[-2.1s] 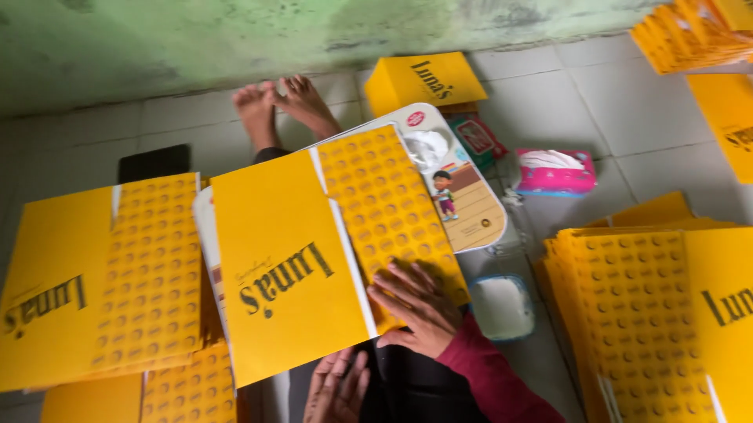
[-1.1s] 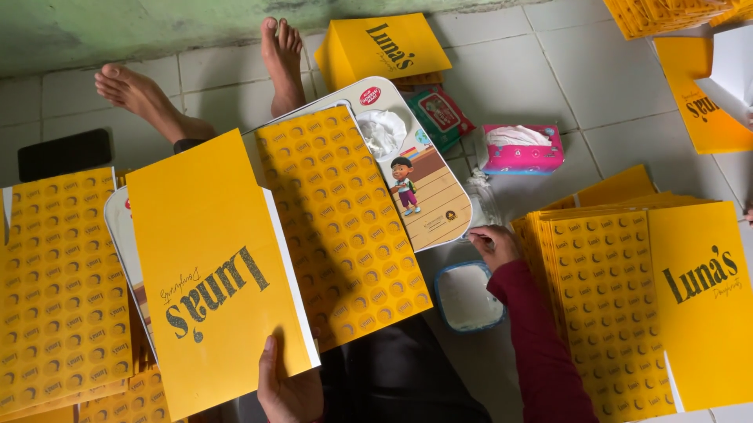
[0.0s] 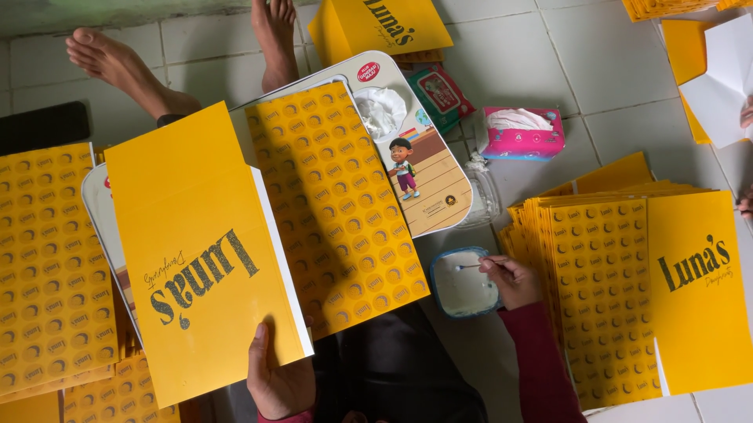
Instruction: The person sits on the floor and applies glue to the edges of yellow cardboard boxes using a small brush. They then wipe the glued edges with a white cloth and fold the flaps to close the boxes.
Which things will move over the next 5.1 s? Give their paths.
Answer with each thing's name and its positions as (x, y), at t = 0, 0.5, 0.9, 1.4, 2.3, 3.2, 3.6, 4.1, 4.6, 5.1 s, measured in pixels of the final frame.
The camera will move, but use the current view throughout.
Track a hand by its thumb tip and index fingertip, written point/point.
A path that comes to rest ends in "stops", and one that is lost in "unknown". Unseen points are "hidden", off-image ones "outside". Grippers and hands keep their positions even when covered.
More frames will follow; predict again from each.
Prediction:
yellow Luna's cardboard box: (266, 239) (268, 237) (269, 237) (270, 234) (269, 249) (273, 250) (271, 251) (272, 256) stops
small glue brush: (473, 267) (473, 267) (477, 264) (423, 301) outside (90, 377) outside (104, 323) outside (130, 293)
left hand: (261, 327)/(269, 308) (263, 325)/(275, 311) (263, 324)/(275, 310) (286, 322)/(268, 301) (298, 334)/(286, 308) (301, 336)/(290, 310) (298, 337)/(285, 311) (300, 342)/(288, 316) (296, 344)/(287, 315) (294, 346)/(288, 316)
right hand: (485, 264)/(480, 260) (476, 267)/(476, 265) (499, 260)/(493, 257) (504, 272)/(494, 273) (326, 294)/(318, 296) (305, 252)/(305, 251) (318, 300)/(312, 305) (282, 219)/(282, 224) (289, 270)/(288, 280) (281, 206)/(277, 214)

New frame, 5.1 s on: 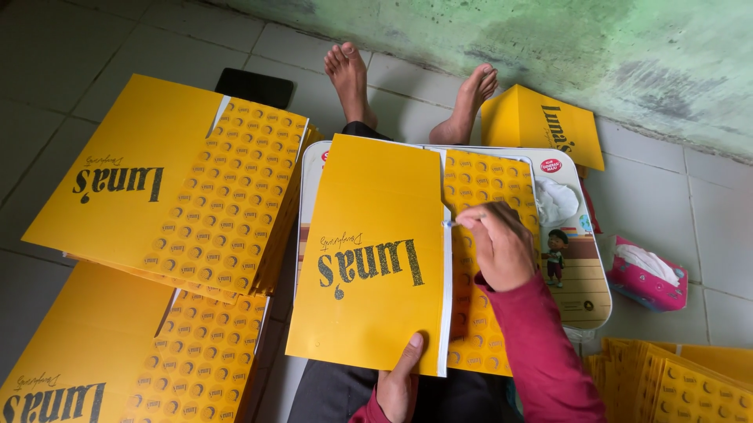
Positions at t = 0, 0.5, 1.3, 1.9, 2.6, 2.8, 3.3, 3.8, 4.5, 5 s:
yellow Luna's cardboard box: (419, 256) (419, 258) (420, 260) (426, 252) (428, 255) (429, 256) (429, 258) (437, 259) (428, 267) (427, 269)
small glue brush: (455, 223) (457, 209) (457, 206) (462, 360) (464, 399) outside (470, 409) (519, 397) (498, 401) (484, 403)
left hand: (416, 336)/(403, 310) (415, 337)/(400, 311) (416, 336)/(403, 311) (420, 333)/(417, 313) (420, 329)/(425, 320) (420, 330)/(413, 309) (419, 329)/(412, 308) (414, 359)/(411, 341) (429, 345)/(419, 355) (431, 348)/(424, 355)
right hand: (471, 218)/(463, 223) (474, 203)/(463, 205) (472, 199)/(464, 202) (475, 357)/(470, 365) (485, 398)/(483, 413) outside (495, 395)/(487, 401) (566, 404)/(551, 395) (512, 410)/(514, 404) (496, 408)/(499, 405)

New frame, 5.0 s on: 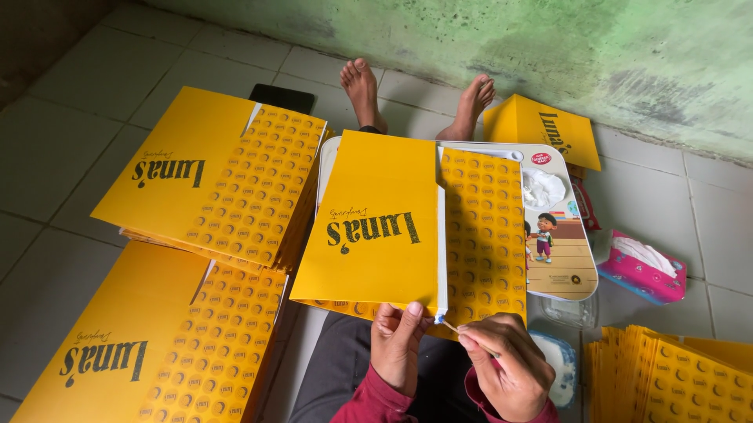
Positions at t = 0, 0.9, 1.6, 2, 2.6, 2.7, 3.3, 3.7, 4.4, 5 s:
yellow Luna's cardboard box: (415, 236) (416, 235) (419, 234) (422, 231) (438, 237) (439, 235) (436, 244) (433, 242) (441, 247) (438, 244)
small glue brush: (452, 327) (461, 321) (464, 316) (644, 314) (574, 312) (570, 313) (587, 320) hidden hidden hidden
crumpled white cloth: (544, 188) (544, 188) (544, 188) (544, 188) (544, 188) (544, 188) (544, 188) (604, 183) (565, 297) (498, 312)
left hand: (417, 304)/(412, 311) (417, 304)/(411, 313) (418, 304)/(408, 318) (411, 307)/(405, 294) (417, 310)/(407, 284) (406, 300)/(414, 287) (401, 295)/(389, 275) (404, 303)/(409, 293) (417, 308)/(407, 289) (419, 303)/(409, 285)
right hand: (463, 333)/(464, 329) (475, 326)/(481, 328) (469, 324)/(480, 324) (703, 360)/(684, 354) (579, 327)/(577, 315) (571, 332)/(571, 317) (592, 226)/(594, 218) (638, 192)/(642, 185) (604, 280)/(607, 273) (506, 325)/(492, 316)

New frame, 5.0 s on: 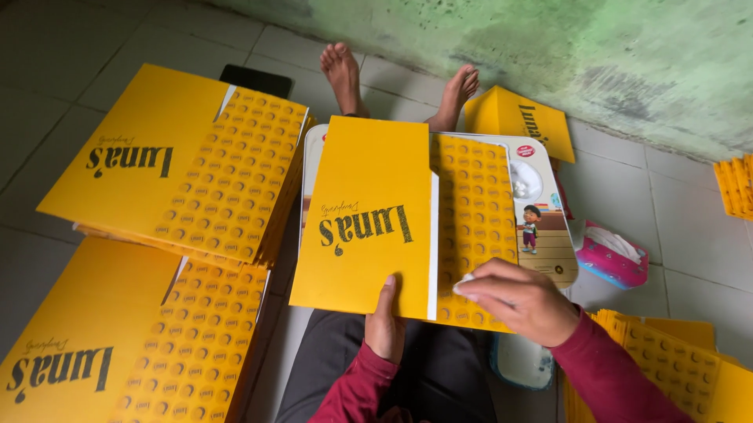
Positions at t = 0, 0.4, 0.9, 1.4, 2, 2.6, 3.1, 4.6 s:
crumpled white cloth: (466, 284) (426, 306) (424, 305) (423, 294) (424, 278) (424, 267) (425, 258) (424, 224)
left hand: (391, 281)/(381, 264) (395, 282)/(387, 265) (395, 282)/(390, 267) (397, 282)/(397, 271) (397, 282)/(397, 269) (399, 284)/(399, 271) (399, 285)/(401, 273) (400, 287)/(403, 278)
right hand: (473, 296)/(461, 288) (436, 308)/(434, 311) (433, 307)/(439, 312) (439, 292)/(440, 302) (444, 276)/(441, 288) (444, 267)/(442, 277) (445, 259)/(441, 267) (445, 223)/(440, 233)

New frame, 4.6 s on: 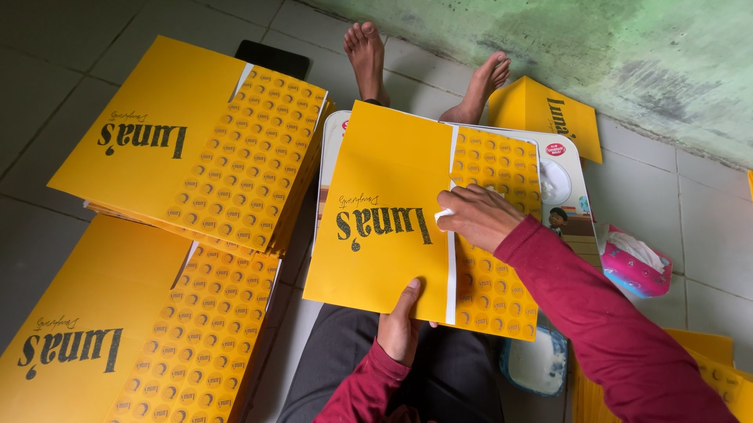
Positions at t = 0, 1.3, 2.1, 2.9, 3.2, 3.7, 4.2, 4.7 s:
yellow Luna's cardboard box: (431, 219) (429, 219) (429, 218) (440, 221) (445, 223) (449, 223) (457, 220) (452, 216)
crumpled white cloth: (444, 216) (443, 181) (445, 169) (601, 165) (561, 181) (559, 183) (574, 183) (574, 183)
left hand: (417, 281)/(420, 271) (417, 283)/(419, 274) (416, 283)/(417, 275) (417, 280)/(427, 288) (411, 281)/(422, 271) (409, 282)/(417, 269) (416, 280)/(408, 252) (431, 290)/(418, 261)
right hand: (466, 216)/(460, 227) (463, 188)/(454, 189) (469, 174)/(449, 176) (617, 136)/(649, 133) (562, 178)/(562, 176) (562, 176)/(554, 178) (571, 288)/(555, 288) (481, 331)/(471, 325)

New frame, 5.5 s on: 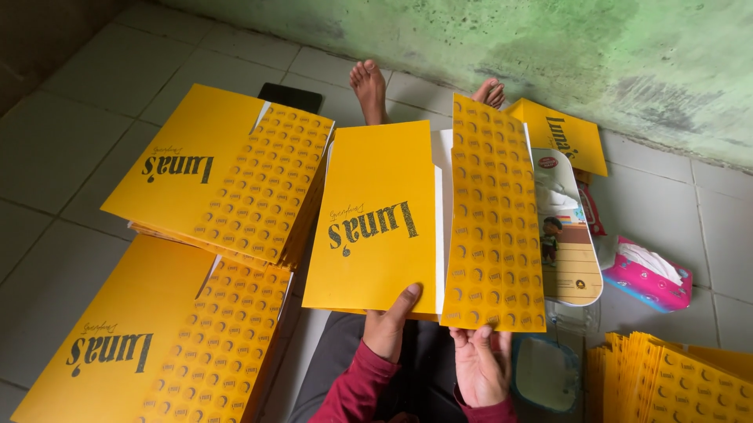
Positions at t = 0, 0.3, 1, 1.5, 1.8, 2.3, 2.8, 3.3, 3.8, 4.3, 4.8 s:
left hand: (415, 289)/(400, 264) (418, 290)/(407, 268) (417, 293)/(410, 270) (418, 294)/(412, 271) (419, 294)/(414, 273) (423, 294)/(417, 274) (423, 297)/(417, 280) (425, 296)/(418, 277) (426, 295)/(422, 277) (426, 294)/(419, 274) (428, 321)/(435, 301)
right hand: (485, 328)/(508, 297) (481, 323)/(502, 292) (479, 318)/(498, 288) (480, 318)/(497, 288) (478, 318)/(484, 293) (452, 335)/(454, 328) (443, 305)/(442, 307) (442, 305)/(442, 307) (442, 306)/(441, 308) (445, 304)/(442, 303) (448, 301)/(445, 299)

